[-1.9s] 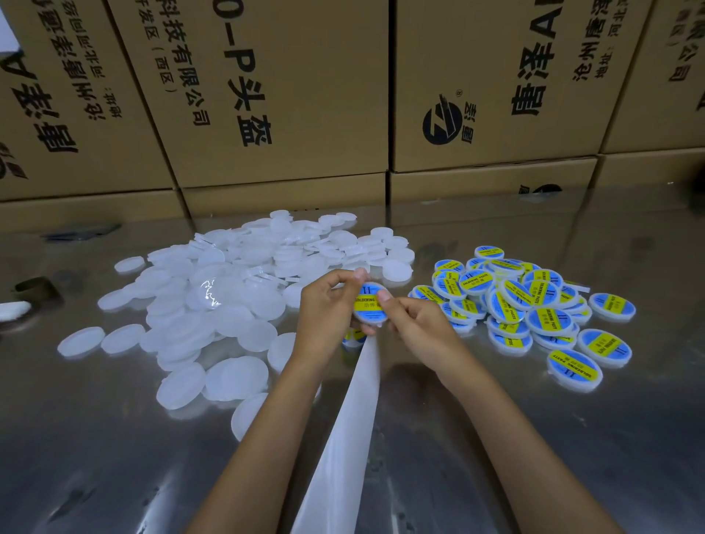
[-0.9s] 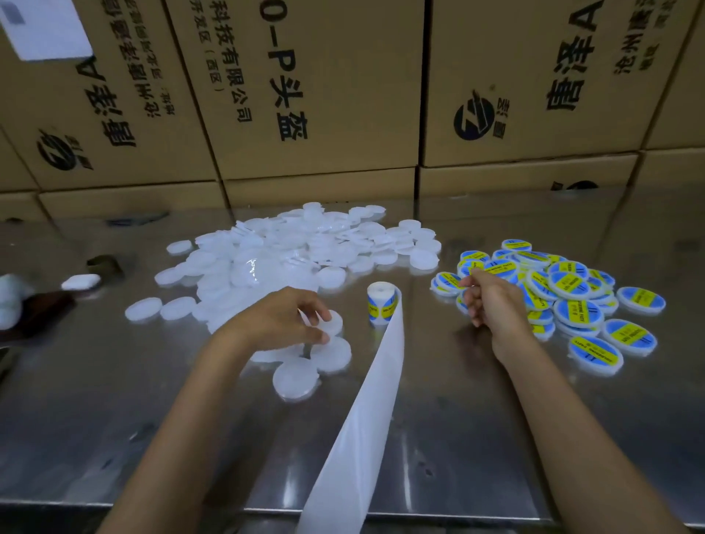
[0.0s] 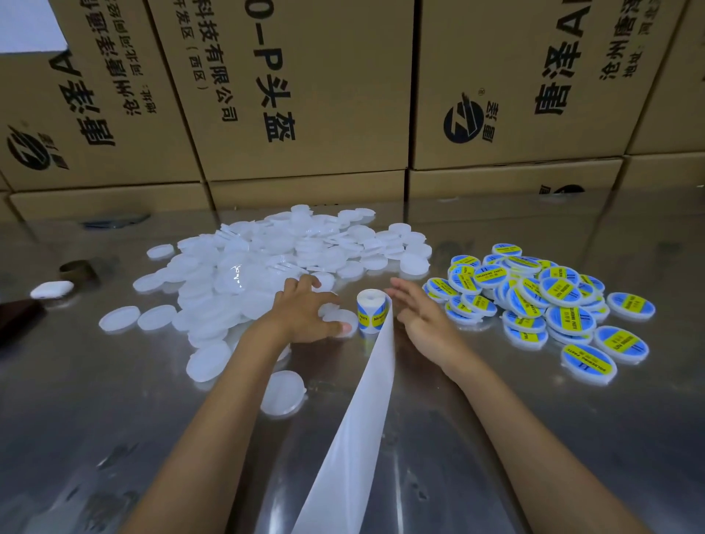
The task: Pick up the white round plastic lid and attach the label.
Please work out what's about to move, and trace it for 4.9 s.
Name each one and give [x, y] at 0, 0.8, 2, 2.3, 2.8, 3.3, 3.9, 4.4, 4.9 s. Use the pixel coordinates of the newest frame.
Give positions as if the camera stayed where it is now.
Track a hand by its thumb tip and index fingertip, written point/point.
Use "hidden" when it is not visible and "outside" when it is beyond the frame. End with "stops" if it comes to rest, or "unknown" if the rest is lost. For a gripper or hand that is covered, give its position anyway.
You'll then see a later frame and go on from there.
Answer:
white round plastic lid: [340, 323] [344, 325] [366, 277] [364, 277] [352, 275] [388, 271] [403, 280] stops
round blue and yellow label: hidden hidden [388, 316] [389, 319] [429, 280] [408, 272] [405, 280] [400, 271] [401, 275]
left hand: [348, 322]/[342, 299] [361, 327]/[362, 311] [396, 295]/[383, 273] [395, 294]/[380, 272] [341, 250]/[363, 253] [379, 257]/[397, 247] [390, 261]/[413, 251] [385, 261]/[404, 248] [394, 266]/[412, 251]
right hand: [405, 312]/[391, 282] [388, 320]/[384, 301] [379, 319]/[402, 311] [384, 323]/[406, 318] [430, 279]/[445, 282] [403, 270]/[425, 276] [401, 274]/[423, 282] [391, 277]/[431, 286] [408, 267]/[436, 302]

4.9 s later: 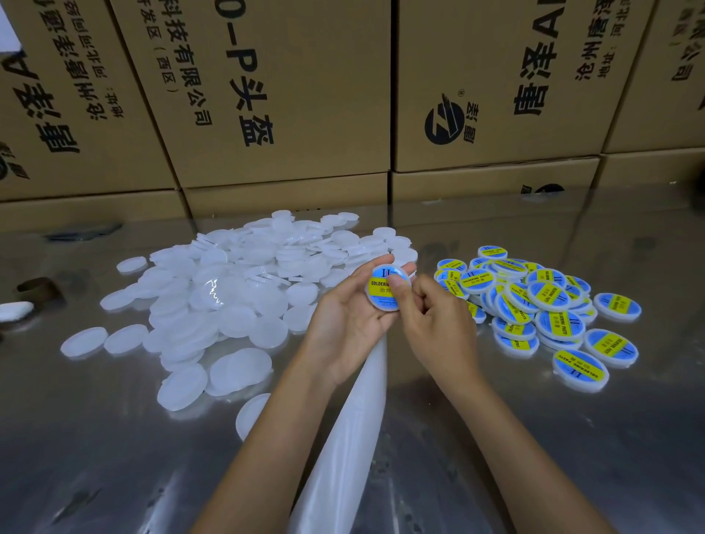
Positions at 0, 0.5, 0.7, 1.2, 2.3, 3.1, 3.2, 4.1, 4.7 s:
white round plastic lid: [387, 287] [366, 290] [383, 293] [391, 304] [430, 273] [480, 300] stops
white round plastic lid: [254, 416] [254, 416] [254, 416] [254, 416] [254, 416] [254, 416] [254, 416] [338, 303] [321, 304]
label roll with trailing white backing strip: [364, 330] [364, 330] [364, 330] [364, 330] [364, 330] [364, 330] [364, 330] [364, 330] [351, 318]
round blue and yellow label: [387, 287] [366, 290] [383, 292] [391, 304] [430, 272] [480, 299] stops
left hand: [379, 277]/[397, 260] [366, 271]/[380, 266] [363, 270]/[393, 270] [396, 294]/[399, 278] [371, 313]/[379, 259] [298, 337]/[312, 327] [284, 388]/[283, 361] [328, 286]/[359, 286] [334, 281]/[330, 282]
right hand: [394, 278]/[424, 314] [383, 287]/[412, 319] [368, 299]/[403, 316] [413, 270]/[403, 316] [439, 279]/[420, 302] [460, 292]/[450, 294] [458, 292]/[447, 296] [394, 319]/[380, 293] [378, 326]/[364, 308]

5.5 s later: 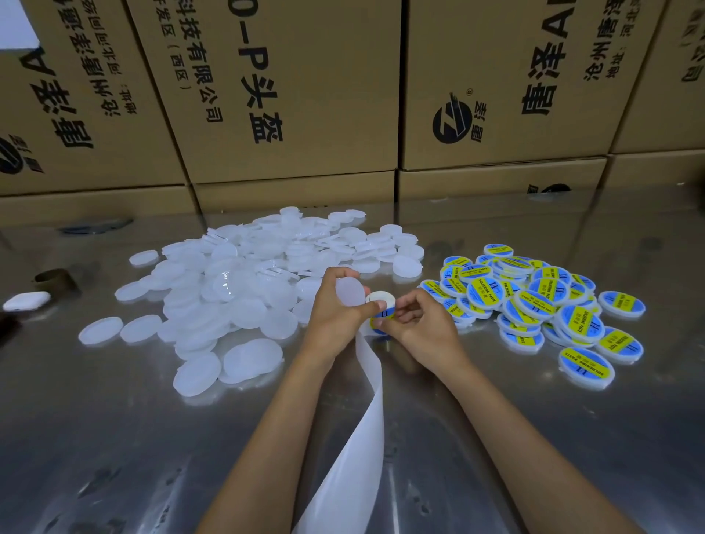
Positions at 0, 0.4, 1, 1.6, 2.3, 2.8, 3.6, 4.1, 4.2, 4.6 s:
white round plastic lid: [350, 292] [351, 292] [351, 294] [346, 292] [384, 286] [392, 289] [390, 285] [400, 294] [399, 301] [385, 291]
round blue and yellow label: [382, 320] [384, 322] [382, 323] [409, 314] [396, 284] [394, 287] [391, 284] [400, 293] [399, 300] [386, 289]
left hand: [383, 301]/[357, 275] [383, 300]/[357, 275] [378, 299]/[358, 278] [374, 292]/[355, 274] [378, 272]/[394, 260] [383, 270]/[403, 258] [383, 272]/[401, 258] [388, 280]/[409, 271] [390, 290]/[408, 277] [386, 280]/[384, 270]
right hand: [372, 320]/[395, 310] [374, 322]/[401, 316] [388, 320]/[399, 319] [404, 309]/[422, 312] [393, 282]/[416, 284] [390, 285]/[414, 289] [378, 291]/[420, 298] [421, 272]/[416, 294] [423, 271]/[417, 295] [375, 301]/[418, 312]

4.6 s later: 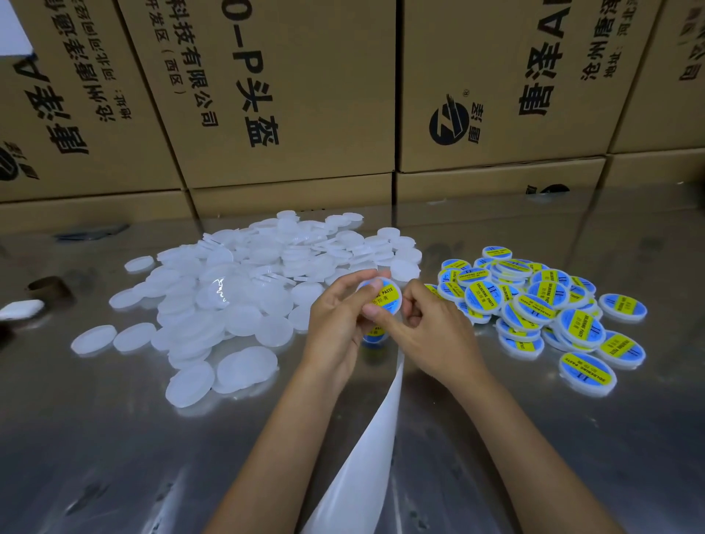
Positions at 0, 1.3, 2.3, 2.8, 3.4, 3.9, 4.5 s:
white round plastic lid: [380, 297] [395, 301] [413, 277] [534, 293] stops
white round plastic lid: [328, 314] [328, 314] [328, 314] [328, 314] [328, 314] [330, 312] [328, 291]
round blue and yellow label: [381, 296] [395, 301] [414, 277] [534, 292] stops
left hand: [381, 286]/[379, 275] [381, 281]/[398, 273] [357, 279]/[357, 263] [336, 287]/[350, 274] [310, 289]/[322, 273] [333, 307]/[313, 297] [336, 288]/[329, 283]
right hand: [369, 308]/[414, 318] [405, 281]/[412, 325] [425, 275]/[425, 306] [498, 285]/[483, 287] [472, 289]/[463, 293] [445, 292]/[437, 299] [401, 312]/[386, 284]

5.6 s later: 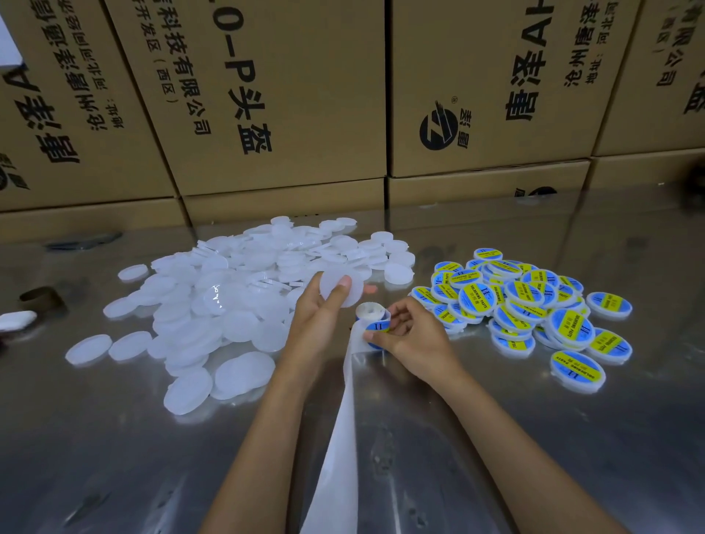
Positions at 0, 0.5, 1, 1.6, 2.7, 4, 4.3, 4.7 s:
white round plastic lid: [342, 286] [362, 299] [352, 296] [370, 292] [381, 293] [383, 306] [392, 305] [379, 307]
round blue and yellow label: [377, 334] [378, 335] [411, 322] [391, 293] [383, 292] [383, 306] [392, 305] [380, 306]
left hand: [343, 276]/[350, 276] [367, 291]/[372, 292] [353, 290]/[361, 291] [354, 284]/[374, 268] [370, 287]/[386, 267] [375, 283]/[368, 295] [396, 312]/[393, 281] [375, 296]/[365, 296]
right hand: [364, 335]/[386, 320] [364, 340]/[394, 337] [409, 303]/[403, 313] [384, 292]/[405, 295] [376, 292]/[406, 289] [389, 290]/[406, 331] [408, 284]/[414, 324] [368, 307]/[397, 333]

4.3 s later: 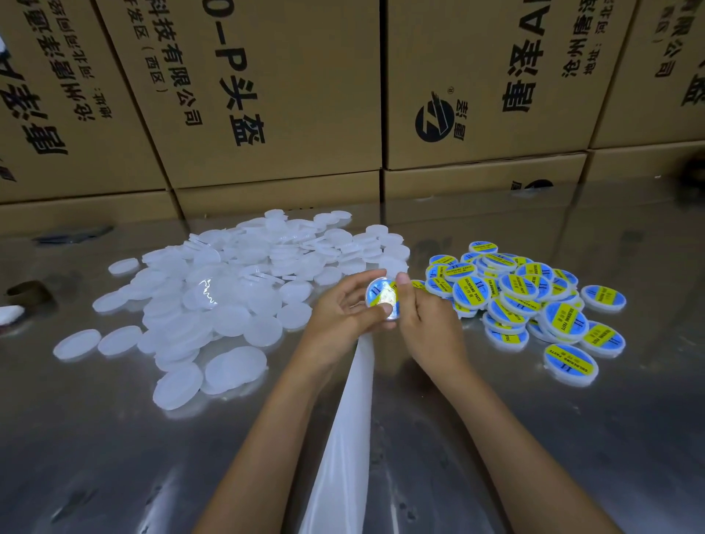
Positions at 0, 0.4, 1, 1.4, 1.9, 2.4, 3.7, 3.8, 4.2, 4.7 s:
white round plastic lid: [384, 298] [371, 301] [378, 290] [484, 258] hidden hidden hidden hidden hidden hidden
white round plastic lid: hidden hidden hidden hidden [327, 277] [327, 276] [322, 305] [316, 298] [330, 300] [328, 301]
round blue and yellow label: [384, 298] [372, 300] [378, 290] [484, 257] hidden hidden hidden hidden hidden hidden
left hand: [388, 306]/[386, 274] [367, 290]/[357, 290] [365, 294]/[366, 271] [331, 281]/[340, 270] [284, 295]/[298, 279] [324, 280]/[322, 256] [337, 299]/[338, 286] [340, 300]/[332, 287] [366, 313]/[345, 284] [362, 306]/[342, 283]
right hand: [401, 277]/[406, 318] [359, 301]/[389, 327] [392, 279]/[389, 313] [481, 267]/[461, 276] [435, 285]/[425, 288] [404, 291]/[399, 306] [374, 323]/[365, 292] [374, 324]/[367, 295] [360, 333]/[373, 319] [363, 329]/[377, 323]

